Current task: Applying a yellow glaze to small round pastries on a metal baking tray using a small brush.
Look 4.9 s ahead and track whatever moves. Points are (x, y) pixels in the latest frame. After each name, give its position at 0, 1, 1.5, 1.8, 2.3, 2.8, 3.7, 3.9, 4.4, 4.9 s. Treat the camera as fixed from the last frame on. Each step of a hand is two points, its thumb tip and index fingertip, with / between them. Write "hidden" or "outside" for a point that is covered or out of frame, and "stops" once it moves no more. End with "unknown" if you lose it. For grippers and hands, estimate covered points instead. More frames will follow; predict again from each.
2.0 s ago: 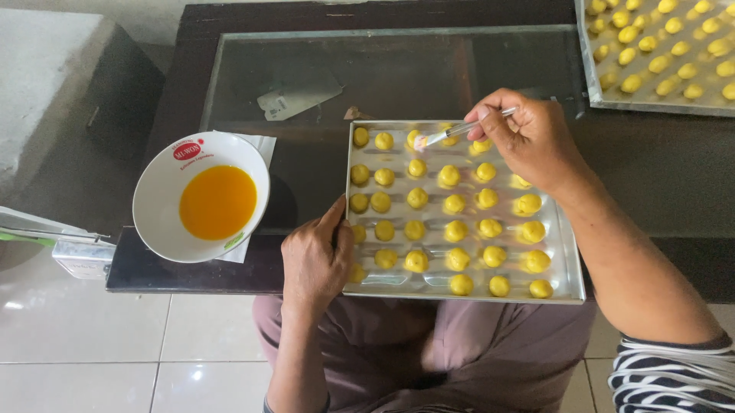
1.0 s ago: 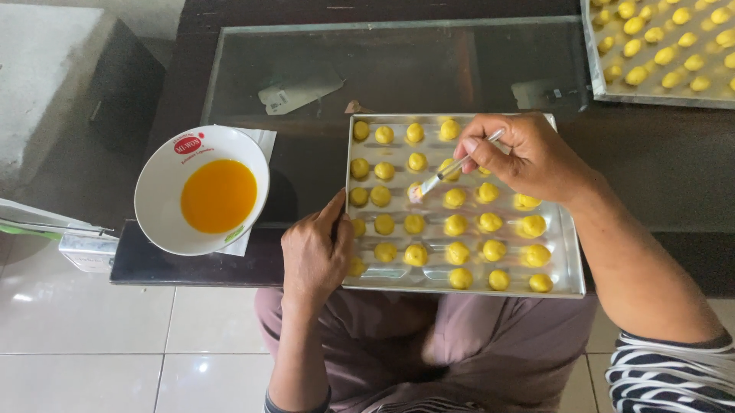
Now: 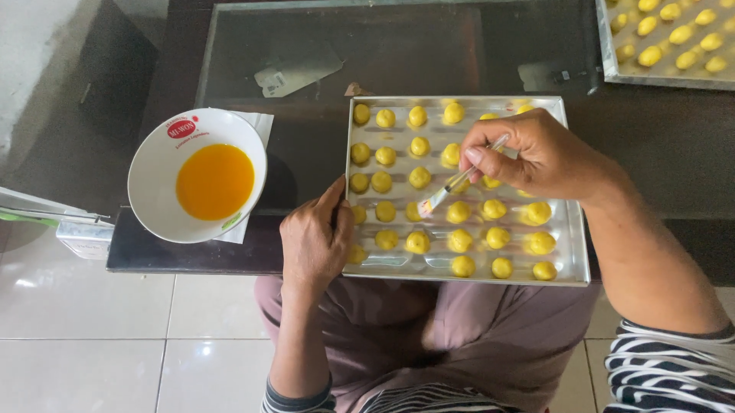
small brush with clear handle: (463, 176) (474, 208) (496, 216) (503, 202) (506, 182) (510, 169) (506, 126) (503, 127) (510, 87) (533, 82)
right hand: (470, 158)/(467, 170) (480, 188)/(473, 205) (504, 203)/(490, 210) (506, 184)/(500, 198) (512, 161)/(502, 173) (513, 151)/(504, 164) (519, 103)/(509, 114) (513, 107)/(504, 117) (529, 64)/(521, 79) (556, 53)/(544, 71)

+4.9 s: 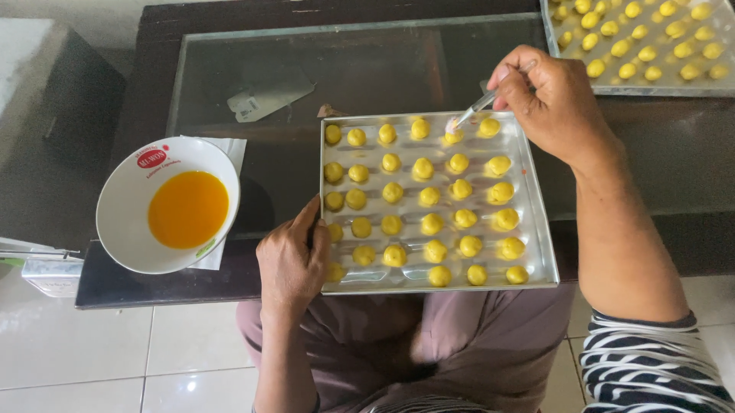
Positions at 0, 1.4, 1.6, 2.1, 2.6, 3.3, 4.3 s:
small brush with clear handle: (487, 99) (493, 149) (491, 153) (492, 172) (496, 196) (500, 232) (534, 96)
right hand: (504, 72)/(496, 88) (496, 122)/(494, 133) (495, 126)/(493, 144) (492, 150)/(493, 168) (501, 183)/(491, 190) (499, 224)/(489, 230) (547, 63)/(541, 81)

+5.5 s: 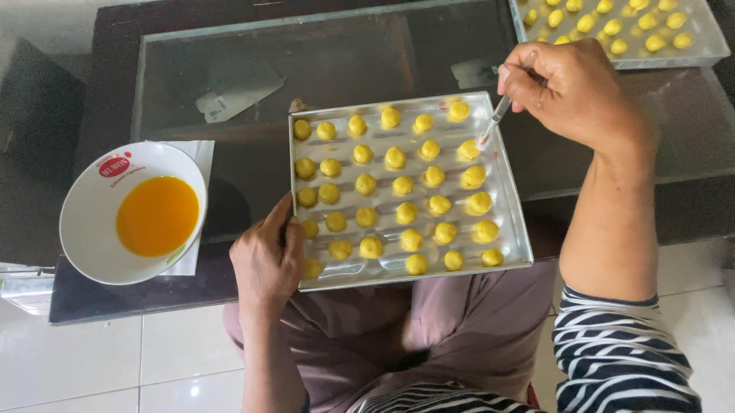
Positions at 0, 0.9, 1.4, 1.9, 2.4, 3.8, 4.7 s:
small brush with clear handle: (504, 103) (503, 127) (486, 135) (496, 151) (485, 154) (499, 202) (468, 216)
right hand: (507, 71)/(505, 92) (508, 95)/(505, 110) (481, 113)/(485, 120) (486, 133)/(488, 140) (470, 128)/(485, 143) (491, 194)/(494, 201) (465, 213)/(459, 216)

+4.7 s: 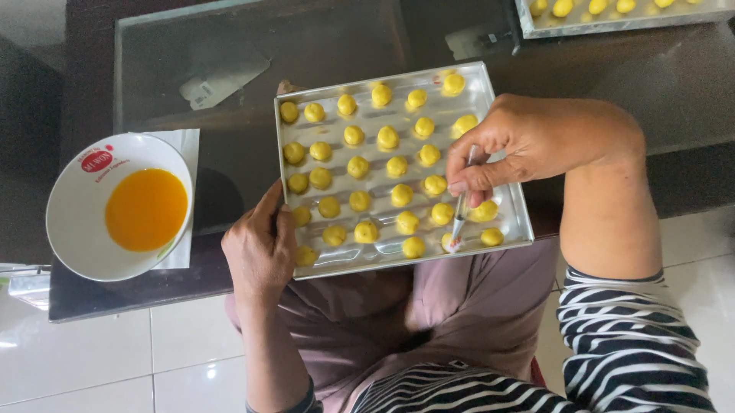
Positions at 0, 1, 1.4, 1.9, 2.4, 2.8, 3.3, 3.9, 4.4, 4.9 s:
small brush with clear handle: (463, 197) (462, 170) (463, 140) (459, 125) (454, 122) (453, 113) (457, 80) (447, 77) (442, 57) (439, 67)
right hand: (460, 195)/(455, 197) (457, 159)/(453, 160) (459, 125)/(460, 132) (451, 106)/(463, 122) (451, 105)/(452, 112) (452, 78)/(460, 98) (461, 38)/(465, 62) (450, 46)/(453, 65) (449, 32)/(446, 44) (442, 48)/(443, 53)

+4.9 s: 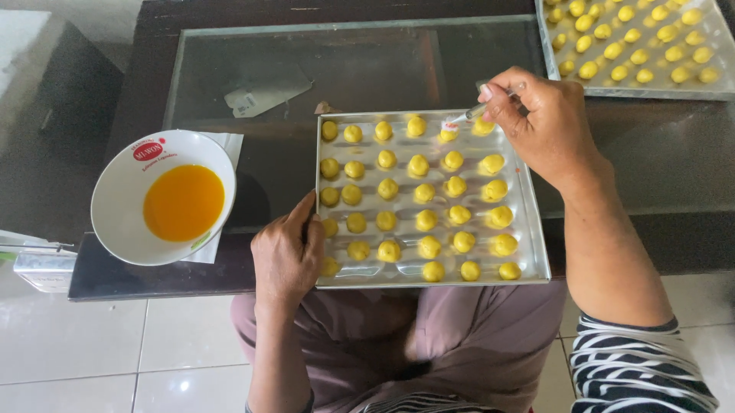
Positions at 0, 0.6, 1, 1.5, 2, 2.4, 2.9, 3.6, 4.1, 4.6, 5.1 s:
small brush with clear handle: (481, 108) (467, 109) (459, 109) (453, 126) (455, 110) (458, 113) (453, 130) (452, 133) (451, 169) (456, 165) (455, 186)
right hand: (487, 92)/(486, 96) (474, 94)/(474, 102) (460, 101)/(459, 109) (457, 111)/(457, 123) (466, 90)/(464, 98) (459, 101)/(462, 107) (458, 110)/(461, 131) (451, 115)/(457, 134) (445, 135)/(453, 157) (447, 143)/(460, 161) (443, 164)/(455, 180)

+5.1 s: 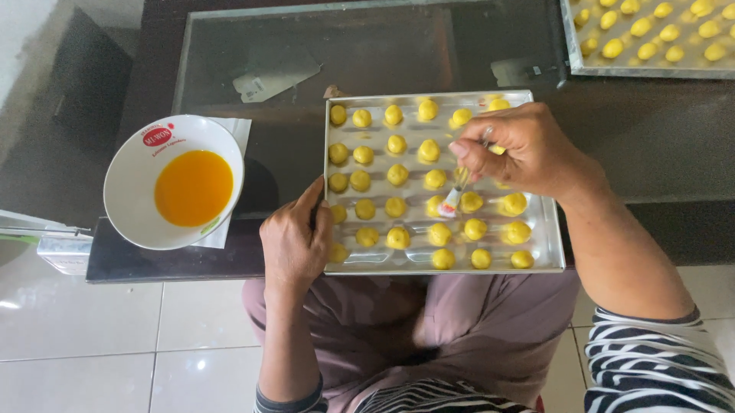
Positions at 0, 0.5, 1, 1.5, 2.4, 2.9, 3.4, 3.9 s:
small brush with clear handle: (466, 172) (470, 166) (464, 184) (461, 195) (460, 221) (432, 195) (430, 188) (436, 179)
right hand: (454, 149)/(466, 166) (456, 143)/(475, 160) (449, 167)/(468, 183) (440, 180)/(460, 191) (441, 212)/(456, 220) (428, 181)/(433, 192) (430, 171)/(435, 183) (432, 160)/(440, 176)

